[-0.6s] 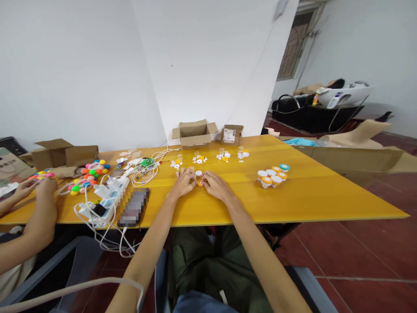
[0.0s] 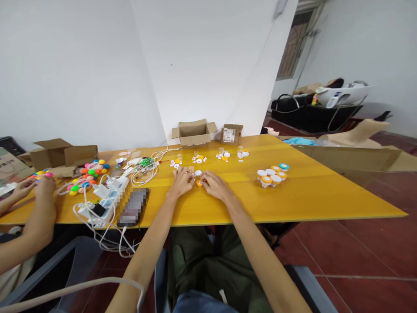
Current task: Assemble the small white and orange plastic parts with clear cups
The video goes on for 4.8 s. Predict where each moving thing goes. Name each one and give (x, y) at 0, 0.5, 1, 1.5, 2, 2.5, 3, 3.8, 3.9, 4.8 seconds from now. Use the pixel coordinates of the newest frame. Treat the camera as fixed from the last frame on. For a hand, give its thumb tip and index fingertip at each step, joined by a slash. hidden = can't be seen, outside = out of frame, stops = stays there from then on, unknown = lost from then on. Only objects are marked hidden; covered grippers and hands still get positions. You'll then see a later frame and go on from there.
left hand: (193, 179)/(194, 182) (193, 181)/(196, 183) (194, 183)/(197, 184) (195, 180)/(196, 185) (195, 180)/(198, 184) (194, 180)/(196, 184) (194, 181)/(197, 184) (195, 181)/(198, 180) (198, 183)/(200, 180) (202, 185)/(199, 183)

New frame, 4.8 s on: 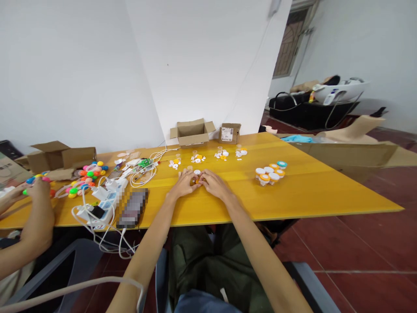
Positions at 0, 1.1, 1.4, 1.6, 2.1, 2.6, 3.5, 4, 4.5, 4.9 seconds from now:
right hand: (200, 182)/(198, 184) (201, 182)/(198, 183) (201, 182)/(198, 183) (200, 182)/(197, 184) (200, 182)/(197, 185) (201, 181)/(198, 184) (204, 178)/(203, 181) (207, 177)/(204, 179) (204, 176)/(201, 180) (198, 181)/(196, 184)

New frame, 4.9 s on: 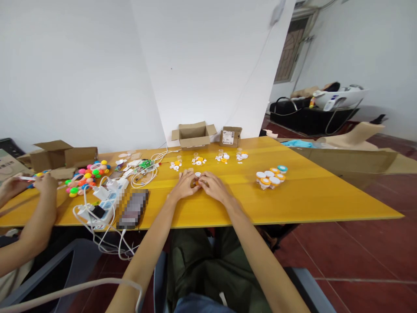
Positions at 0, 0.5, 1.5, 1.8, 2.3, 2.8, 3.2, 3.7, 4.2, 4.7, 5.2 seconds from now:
white and orange plastic parts with clear cup: (197, 178) (197, 179) (199, 177) (198, 177) (197, 177) (196, 178) (194, 177) (194, 181) (190, 180) (189, 179) (184, 180)
left hand: (200, 186)/(199, 184) (200, 184)/(199, 183) (197, 184)/(200, 185) (195, 182)/(199, 180) (197, 182)/(196, 173) (196, 182)/(197, 174) (196, 179)/(195, 171) (195, 173)/(191, 169) (187, 168)/(188, 169) (181, 164)/(183, 168) (167, 163)/(171, 166)
right hand: (199, 183)/(196, 186) (200, 182)/(197, 185) (211, 176)/(209, 176) (207, 178)/(205, 177) (204, 179)/(199, 178) (199, 177)/(196, 173) (196, 175)/(194, 172) (192, 175)/(191, 174) (188, 175)/(187, 175) (190, 170)/(189, 178) (183, 172)/(182, 180)

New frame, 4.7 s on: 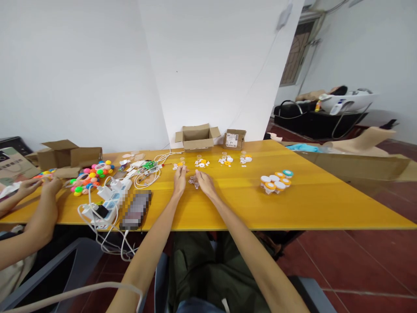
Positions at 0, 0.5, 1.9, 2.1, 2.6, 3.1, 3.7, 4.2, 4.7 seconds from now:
white and orange plastic parts with clear cup: (193, 181) (187, 182) (173, 180) (179, 181) stops
small white and orange plastic toy: hidden hidden hidden hidden hidden hidden hidden (240, 191) (211, 181)
left hand: (185, 166)/(186, 170) (170, 164)/(174, 168) (158, 170)/(161, 172) (164, 167)/(169, 170) (188, 169)/(190, 169) (193, 172)/(196, 172) (207, 185)/(209, 186) (207, 184)/(209, 185) (212, 183)/(215, 181)
right hand: (193, 171)/(192, 180) (186, 174)/(185, 182) (178, 168)/(171, 174) (187, 166)/(177, 172) (199, 168)/(187, 174) (193, 194)/(193, 193) (259, 186)/(258, 178) (238, 192)/(232, 188) (206, 183)/(209, 181)

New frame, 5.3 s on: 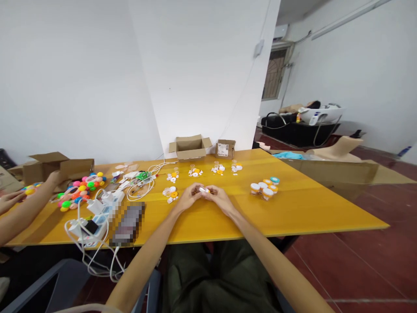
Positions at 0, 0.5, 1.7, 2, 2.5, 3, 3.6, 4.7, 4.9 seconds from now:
left hand: (205, 193)/(204, 188) (205, 195)/(205, 192) (205, 191)/(203, 192) (205, 192)/(203, 193) (205, 190)/(201, 195) (206, 191)/(205, 190) (205, 184)/(199, 195) (195, 183)/(192, 179) (194, 183)/(190, 179)

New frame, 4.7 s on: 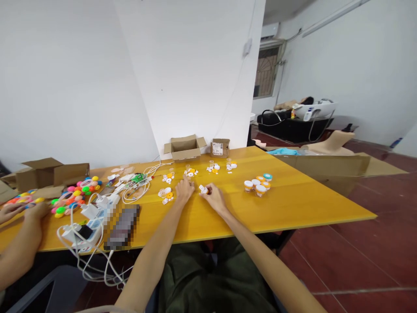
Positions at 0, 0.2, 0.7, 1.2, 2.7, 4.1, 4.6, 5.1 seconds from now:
left hand: (191, 183)/(188, 180) (189, 183)/(186, 179) (201, 189)/(203, 190) (200, 192)/(202, 192) (204, 191)/(204, 191) (201, 186)/(201, 183) (203, 186)/(201, 182) (208, 190)/(207, 185)
right hand: (199, 194)/(203, 191) (199, 194)/(202, 191) (199, 192)/(201, 190) (200, 193)/(202, 193) (199, 195)/(200, 193) (209, 189)/(209, 188) (206, 185)/(207, 183) (204, 182)/(205, 191)

